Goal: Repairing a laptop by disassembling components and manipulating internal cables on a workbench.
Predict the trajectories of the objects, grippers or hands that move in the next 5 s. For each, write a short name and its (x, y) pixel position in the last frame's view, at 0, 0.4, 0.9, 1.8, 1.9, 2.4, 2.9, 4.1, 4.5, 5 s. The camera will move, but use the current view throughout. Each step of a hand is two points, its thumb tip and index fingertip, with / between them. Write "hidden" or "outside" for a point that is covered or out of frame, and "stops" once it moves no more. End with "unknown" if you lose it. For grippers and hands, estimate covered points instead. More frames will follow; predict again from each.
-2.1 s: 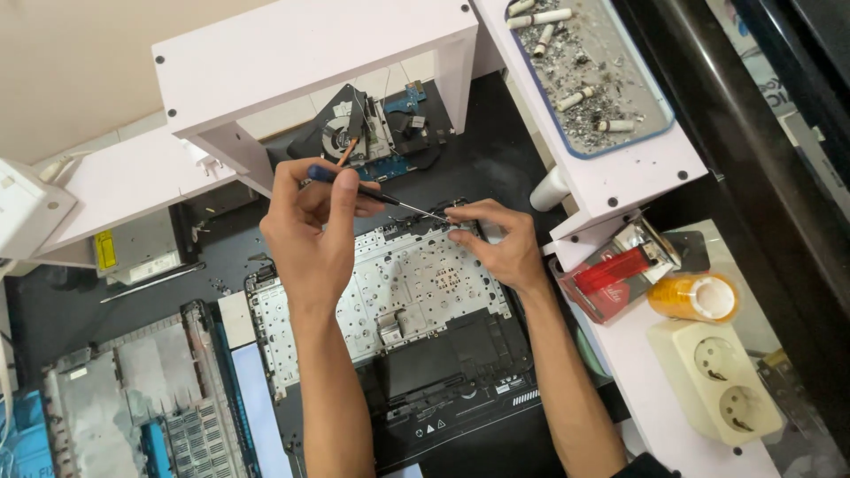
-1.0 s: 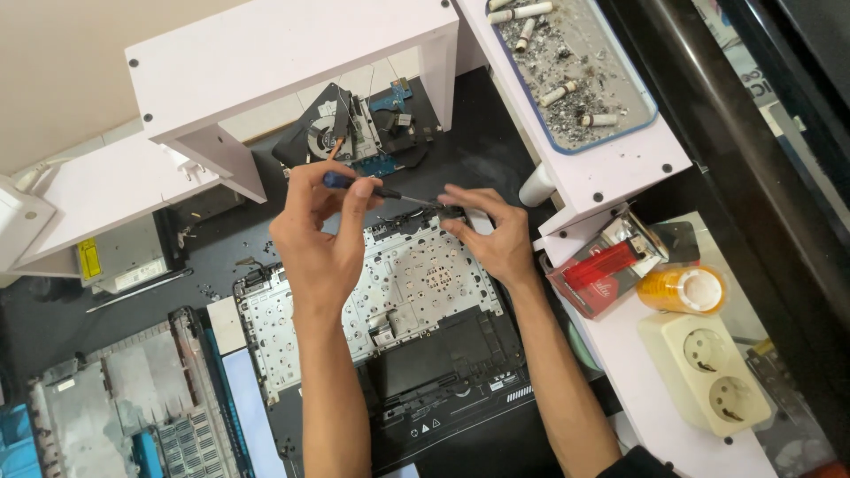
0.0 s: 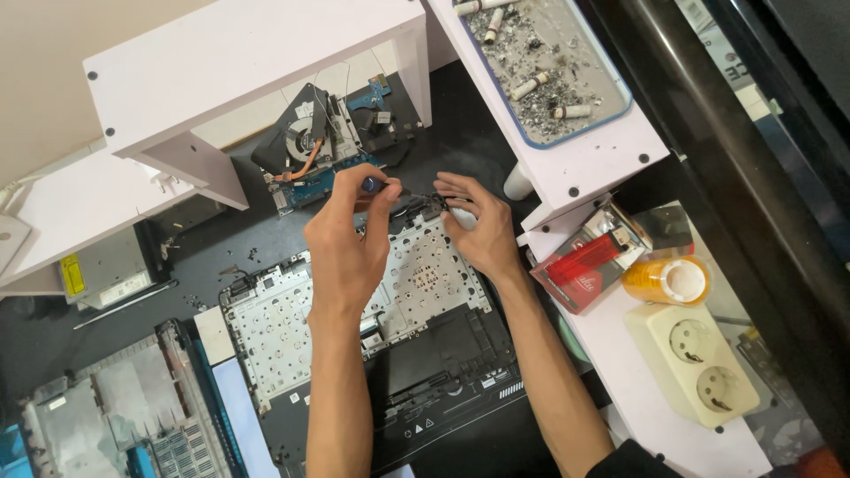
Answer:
blue and black precision screwdriver: (400, 191) (396, 193) hidden hidden hidden hidden hidden hidden (389, 178) (191, 283)
left hand: (394, 187)/(378, 178) (385, 197)/(380, 188) (407, 177)/(408, 158) (422, 178)/(418, 172) (434, 181)/(434, 172) (427, 178)/(426, 167) (438, 183)/(437, 165) (430, 184)/(430, 179) (375, 168)/(368, 164) (179, 285)/(161, 285)

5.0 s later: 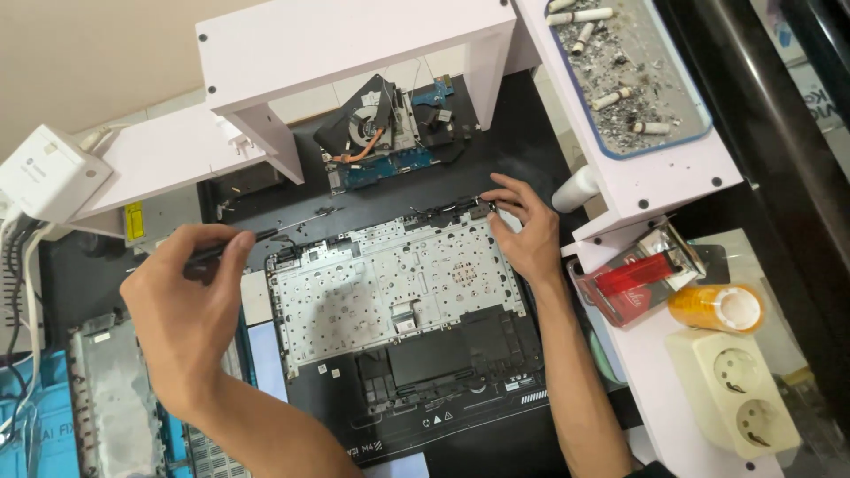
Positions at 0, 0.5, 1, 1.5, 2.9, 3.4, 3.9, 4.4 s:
blue and black precision screwdriver: (259, 236) (182, 252) (168, 240) (200, 237) (323, 233) (321, 234) (322, 237) (330, 251)
left hand: (249, 236)/(232, 234) (166, 236)/(144, 246) (139, 227)/(142, 236) (173, 221)/(176, 227) (278, 215)/(293, 216) (285, 219)/(298, 219) (295, 220)/(306, 224) (311, 241)/(304, 238)
right hand: (493, 214)/(495, 175) (486, 217)/(489, 180) (486, 218)/(488, 182) (486, 219)/(485, 183) (431, 264)/(430, 247) (432, 264)/(432, 254) (426, 268)/(431, 258) (420, 272)/(425, 259)

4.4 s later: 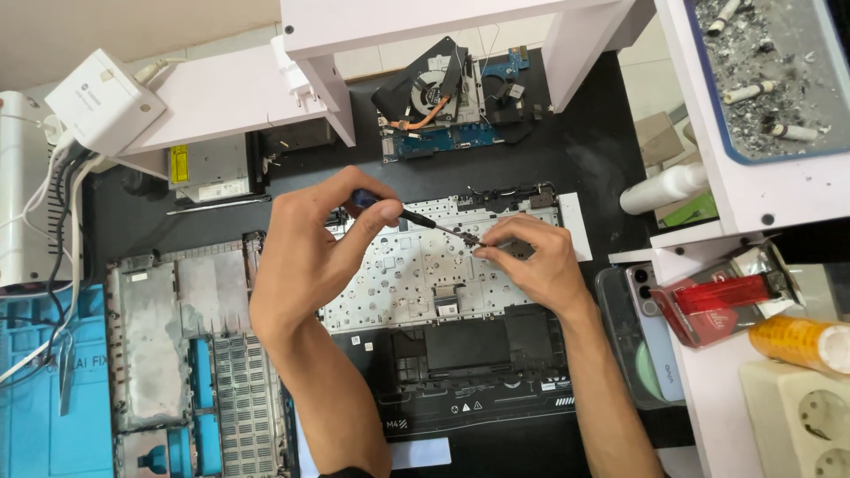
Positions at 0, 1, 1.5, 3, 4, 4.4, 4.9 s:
blue and black precision screwdriver: (410, 216) (250, 214) (256, 211) (247, 210) (263, 208) (420, 217) (416, 225)
left hand: (394, 203)/(385, 199) (233, 193)/(222, 203) (244, 186)/(227, 200) (230, 184)/(218, 204) (240, 183)/(231, 199) (408, 200)/(398, 198) (406, 220)/(399, 207)
right hand: (480, 254)/(487, 241) (468, 263)/(472, 226) (468, 261)/(472, 227) (470, 260)/(474, 225) (471, 260)/(475, 226) (476, 259)/(480, 239) (480, 255)/(481, 241)

